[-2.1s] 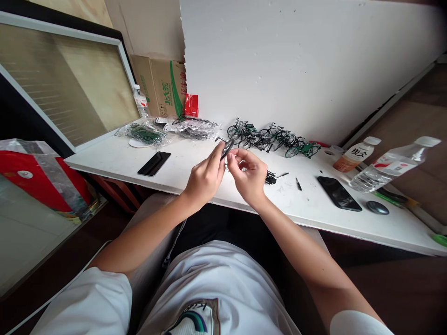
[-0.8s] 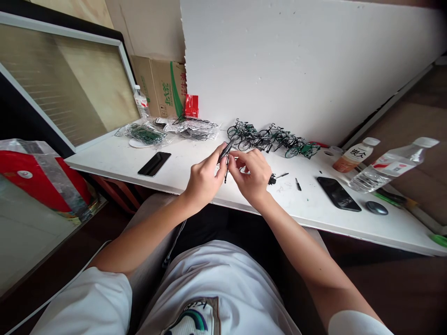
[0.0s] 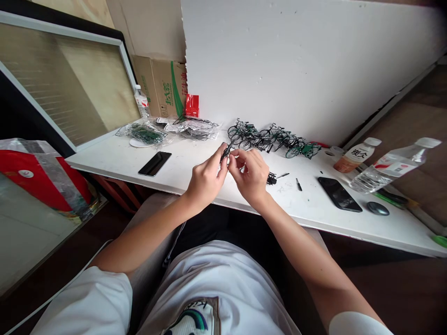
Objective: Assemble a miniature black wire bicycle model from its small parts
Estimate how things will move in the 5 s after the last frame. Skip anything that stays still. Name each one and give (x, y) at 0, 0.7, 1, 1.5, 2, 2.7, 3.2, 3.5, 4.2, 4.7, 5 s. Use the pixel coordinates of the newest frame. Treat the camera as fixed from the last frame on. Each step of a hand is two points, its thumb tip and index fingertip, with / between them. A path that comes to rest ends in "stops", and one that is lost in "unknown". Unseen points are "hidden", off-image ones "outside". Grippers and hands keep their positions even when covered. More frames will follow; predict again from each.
miniature black bicycle frame with front wheel: (226, 154) (225, 153) (225, 153) (226, 153) (226, 152) (216, 145) (220, 151) (226, 158) (222, 166) (225, 165) (226, 167)
left hand: (227, 160)/(229, 143) (225, 159)/(227, 143) (225, 159)/(227, 142) (223, 161)/(227, 142) (223, 161)/(226, 143) (207, 136)/(210, 139) (214, 142)/(215, 146) (224, 157)/(223, 157) (222, 163)/(218, 165) (224, 165)/(219, 167) (227, 168)/(224, 168)
right hand: (231, 157)/(228, 157) (229, 154)/(228, 156) (229, 154)/(227, 156) (228, 153)/(227, 158) (229, 151)/(226, 158) (223, 155)/(224, 150) (235, 147)/(234, 156) (236, 148)/(238, 153) (258, 167)/(255, 167) (254, 178)/(255, 176) (253, 176)/(252, 175)

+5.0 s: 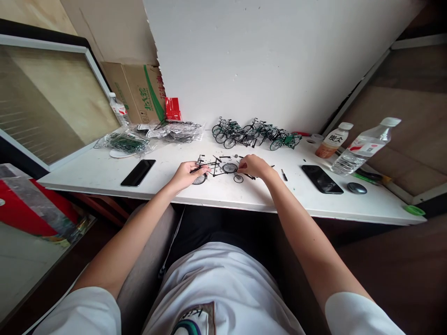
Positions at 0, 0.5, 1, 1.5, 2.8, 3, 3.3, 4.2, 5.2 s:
small black spoked wheel: (230, 167) (228, 167) (225, 166) (220, 166) (215, 167) stops
right hand: (240, 172)/(239, 172) (235, 172)/(237, 170) (236, 170)/(233, 169) (230, 169)/(230, 169) (216, 167)/(216, 163) (216, 167)/(215, 164) (216, 168)/(215, 164) (215, 173)/(214, 165) (215, 172)/(215, 166)

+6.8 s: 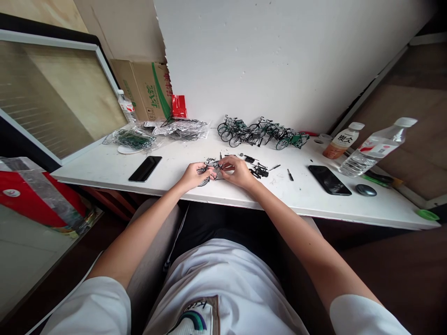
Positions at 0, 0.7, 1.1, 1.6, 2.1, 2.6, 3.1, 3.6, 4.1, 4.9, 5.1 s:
miniature black bicycle frame with front wheel: (214, 168) (214, 168) (213, 168) (217, 151) (208, 159) (202, 152) (204, 151) (204, 154) (206, 157) (210, 160) (210, 160)
left hand: (215, 169)/(213, 171) (216, 168)/(212, 169) (213, 167)/(214, 164) (205, 149)/(216, 150) (221, 159)/(219, 160) (219, 154)/(216, 155) (223, 157)/(220, 155) (219, 159)/(219, 163) (218, 163)/(217, 170) (208, 171)/(219, 174) (209, 171)/(219, 175)
right hand: (220, 172)/(218, 166) (221, 166)/(219, 163) (222, 163)/(222, 159) (230, 149)/(231, 145) (221, 159)/(219, 153) (222, 157)/(218, 148) (230, 160)/(227, 156) (229, 163)/(228, 160) (228, 167)/(229, 166) (221, 181)/(227, 172) (221, 182)/(229, 171)

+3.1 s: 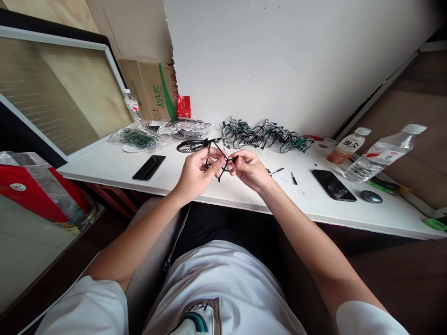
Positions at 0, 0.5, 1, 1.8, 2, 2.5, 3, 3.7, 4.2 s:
miniature black bicycle frame with front wheel: (210, 152) (210, 155) (211, 158) (215, 161) (216, 162) (218, 161) (212, 155) (217, 163) (223, 167)
left hand: (229, 159)/(225, 157) (225, 161)/(224, 164) (224, 165)/(222, 172) (213, 172)/(224, 175) (213, 172)/(224, 177) (215, 173)/(225, 177) (231, 166)/(222, 170) (227, 160)/(229, 170) (238, 174)/(232, 181)
right hand: (235, 161)/(232, 158) (235, 165)/(233, 162) (234, 169)/(234, 168) (226, 182)/(232, 174) (226, 183)/(234, 173) (223, 183)/(232, 166) (230, 171)/(231, 165) (241, 148)/(231, 156) (232, 152)/(233, 159)

